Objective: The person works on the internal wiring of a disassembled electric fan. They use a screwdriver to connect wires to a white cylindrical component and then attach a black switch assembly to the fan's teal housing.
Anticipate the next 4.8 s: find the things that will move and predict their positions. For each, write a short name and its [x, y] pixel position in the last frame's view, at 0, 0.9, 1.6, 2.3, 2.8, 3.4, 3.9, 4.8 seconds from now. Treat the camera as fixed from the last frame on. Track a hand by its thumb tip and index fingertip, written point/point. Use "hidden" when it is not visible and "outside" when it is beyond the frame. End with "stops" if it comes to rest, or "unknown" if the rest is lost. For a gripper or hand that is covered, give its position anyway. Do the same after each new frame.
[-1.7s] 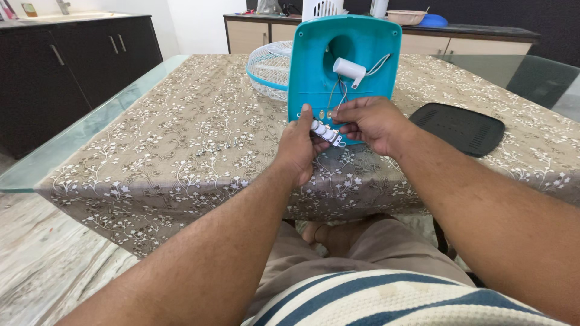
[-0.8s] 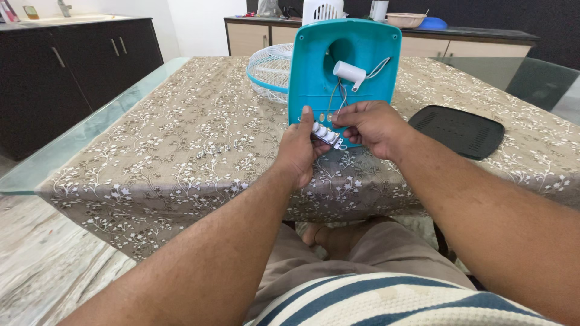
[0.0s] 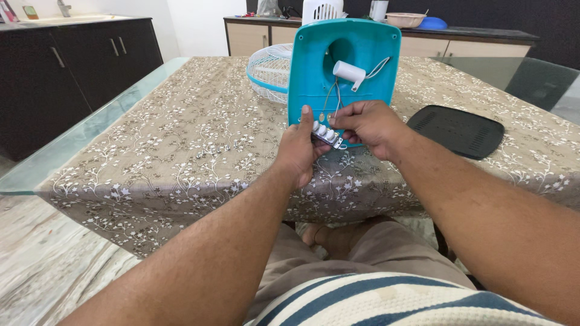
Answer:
right hand: [332, 123]/[333, 121] [333, 125]/[333, 123] [347, 113]/[351, 112] [354, 108]/[351, 112] [352, 114]/[349, 117] [354, 117]/[347, 119] [346, 119]/[340, 120] [344, 120]/[340, 123]

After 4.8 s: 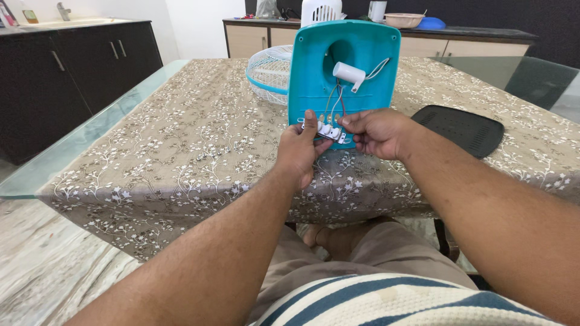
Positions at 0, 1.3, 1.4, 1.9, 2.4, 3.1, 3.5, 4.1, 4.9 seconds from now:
left hand: [310, 111]/[319, 126] [313, 112]/[317, 124] [313, 112]/[317, 126] [314, 112]/[318, 125] [314, 113]/[318, 126] [315, 113]/[318, 125] [315, 113]/[318, 126] [319, 116]/[320, 127] [327, 121]/[317, 127]

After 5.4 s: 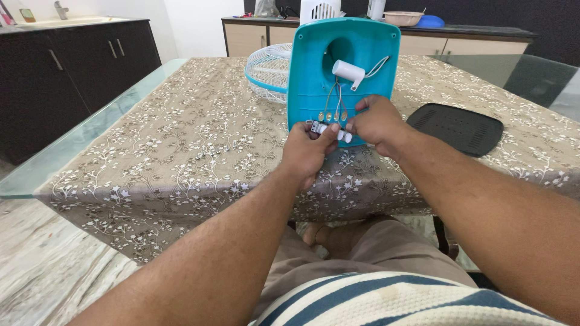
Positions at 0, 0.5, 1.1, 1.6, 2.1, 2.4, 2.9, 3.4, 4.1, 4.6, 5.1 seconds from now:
right hand: [350, 125]/[356, 110] [341, 114]/[341, 107] [333, 101]/[339, 103] [339, 112]/[354, 95] [345, 112]/[366, 90] [344, 118]/[349, 112] [342, 105]/[347, 111] [341, 111]/[340, 108] [339, 114]/[340, 111] stops

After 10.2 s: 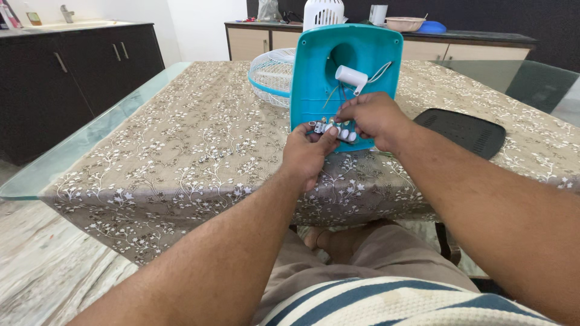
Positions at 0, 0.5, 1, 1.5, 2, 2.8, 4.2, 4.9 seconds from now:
left hand: [334, 130]/[323, 127] [334, 130]/[322, 127] [334, 130]/[322, 127] [335, 130]/[324, 127] [333, 125]/[327, 129] [333, 125]/[326, 130] [339, 130]/[324, 130] [351, 136]/[325, 125]
right hand: [339, 116]/[340, 113] [343, 118]/[344, 115] [345, 116]/[342, 112] [341, 105]/[346, 111] [340, 118]/[340, 112] [342, 121]/[342, 114] [341, 123]/[343, 117] [339, 118]/[341, 113]

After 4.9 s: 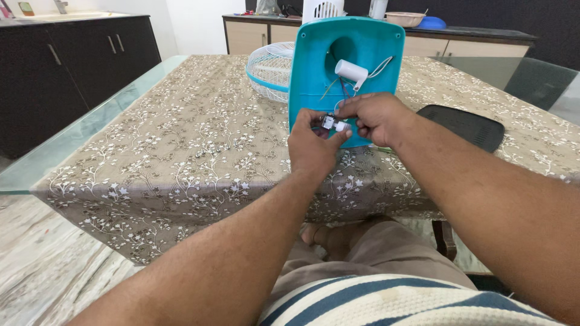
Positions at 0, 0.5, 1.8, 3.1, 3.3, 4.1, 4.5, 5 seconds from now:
switch assembly with white buttons: [334, 124] [335, 124] [339, 125] [328, 122] [329, 120] [341, 133] [348, 133] [342, 140]
left hand: [350, 131]/[324, 120] [350, 133]/[324, 118] [350, 137]/[332, 120] [341, 126]/[317, 116] [338, 118]/[317, 114] [332, 123]/[321, 119] [342, 122]/[336, 117] [331, 119]/[329, 127]
right hand: [338, 113]/[340, 108] [338, 109]/[342, 107] [340, 109]/[344, 106] [359, 106]/[363, 124] [354, 107]/[347, 134] [344, 132]/[339, 133] [342, 140]/[334, 136] [346, 122]/[347, 128]

